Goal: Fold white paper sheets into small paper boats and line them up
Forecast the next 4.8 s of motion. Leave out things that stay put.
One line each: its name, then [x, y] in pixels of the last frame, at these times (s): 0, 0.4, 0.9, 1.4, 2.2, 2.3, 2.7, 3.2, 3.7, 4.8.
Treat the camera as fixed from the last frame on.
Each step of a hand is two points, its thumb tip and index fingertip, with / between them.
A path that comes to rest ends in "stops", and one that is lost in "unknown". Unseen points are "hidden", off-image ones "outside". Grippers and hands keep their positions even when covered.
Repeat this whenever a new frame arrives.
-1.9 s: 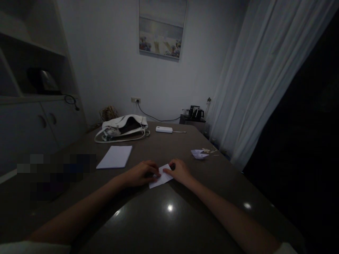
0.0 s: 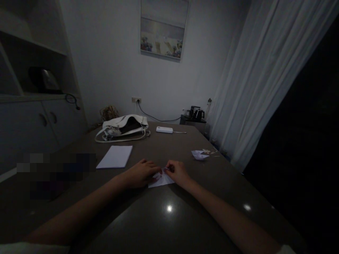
right hand: [166, 170]/[166, 171] [166, 174]/[164, 175] [165, 175]/[164, 177] [165, 178]/[163, 179] [166, 180]/[163, 181] [166, 180]/[164, 181] [166, 180]/[163, 181] [165, 169]/[165, 168] [164, 171]/[165, 169] [175, 177]/[176, 172]

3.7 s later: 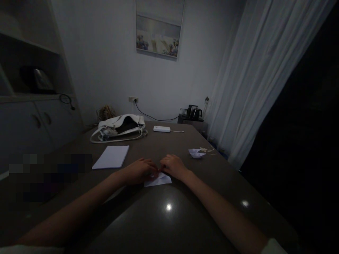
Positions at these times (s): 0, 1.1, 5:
right hand: [161, 170]/[162, 168] [172, 175]/[173, 171] [165, 182]/[157, 183]

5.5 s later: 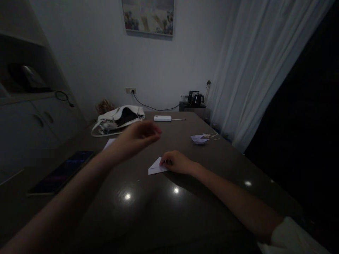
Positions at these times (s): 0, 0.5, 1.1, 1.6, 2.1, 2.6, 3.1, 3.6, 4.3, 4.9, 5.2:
right hand: [166, 164]/[160, 165] [165, 175]/[160, 168] [165, 166]/[162, 167] [162, 164]/[162, 163] [163, 163]/[164, 161] [164, 163]/[166, 161] [168, 162]/[159, 167] [169, 162]/[160, 166] [179, 160]/[172, 164] [175, 161]/[170, 162] [171, 165]/[168, 166]

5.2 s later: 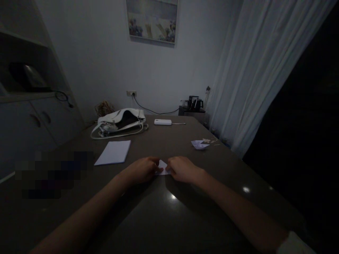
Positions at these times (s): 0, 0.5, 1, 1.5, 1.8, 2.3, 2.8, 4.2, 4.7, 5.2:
white folded paper sheet: [162, 168] [160, 168] [161, 169] [160, 164] [162, 157] [159, 155] [160, 158] [159, 155] stops
left hand: [157, 170]/[159, 175] [142, 167]/[141, 170] [156, 169]/[157, 164] [157, 163]/[157, 161] [157, 158]/[157, 156] [160, 162]/[160, 153] [159, 165]/[163, 154] [159, 159]/[161, 153] [159, 159]/[159, 155] [159, 158]/[158, 156]
right hand: [171, 170]/[168, 171] [173, 170]/[168, 171] [168, 170]/[167, 163] [166, 166]/[166, 160] [167, 158]/[168, 152] [164, 162]/[162, 156] [164, 163]/[161, 157] [167, 154]/[165, 148] [165, 156]/[164, 153] [166, 154]/[164, 152]

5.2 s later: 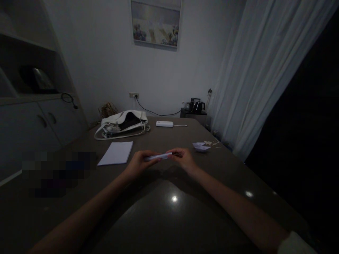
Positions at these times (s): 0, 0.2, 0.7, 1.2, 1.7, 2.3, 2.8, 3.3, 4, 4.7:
white folded paper sheet: [160, 156] [160, 156] [160, 155] [160, 155] [161, 157] [161, 159] [162, 162] [161, 167] [169, 151] [166, 160]
left hand: [161, 160]/[160, 158] [160, 159]/[160, 157] [160, 159]/[160, 156] [161, 159]/[160, 157] [160, 156]/[160, 158] [160, 157]/[160, 161] [161, 159]/[161, 163] [163, 163]/[162, 164] [153, 155]/[151, 159] [161, 161]/[159, 167]
right hand: [167, 156]/[166, 153] [168, 155]/[166, 152] [169, 153]/[167, 152] [168, 153]/[167, 152] [168, 155]/[167, 154] [168, 155]/[166, 156] [165, 158]/[165, 160] [165, 160]/[165, 162] [178, 146]/[179, 148] [174, 151]/[175, 154]

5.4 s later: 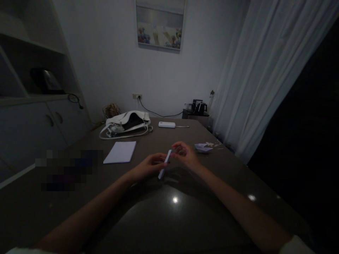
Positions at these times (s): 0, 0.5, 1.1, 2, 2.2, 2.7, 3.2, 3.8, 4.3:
white folded paper sheet: [165, 164] [165, 162] [167, 162] [171, 165] [170, 163] [164, 152] [166, 157] [166, 161] [165, 160]
left hand: [167, 165]/[170, 159] [167, 164]/[169, 156] [168, 164]/[170, 157] [169, 170]/[171, 160] [168, 165]/[170, 158] [162, 155]/[164, 155] [166, 159]/[163, 152] [163, 160]/[164, 159] [163, 162]/[163, 162]
right hand: [170, 155]/[172, 149] [166, 162]/[168, 160] [169, 161]/[171, 157] [168, 166]/[169, 160] [167, 162]/[169, 159] [167, 157]/[166, 149] [167, 157]/[167, 159] [166, 157]/[164, 160] [165, 160]/[168, 160]

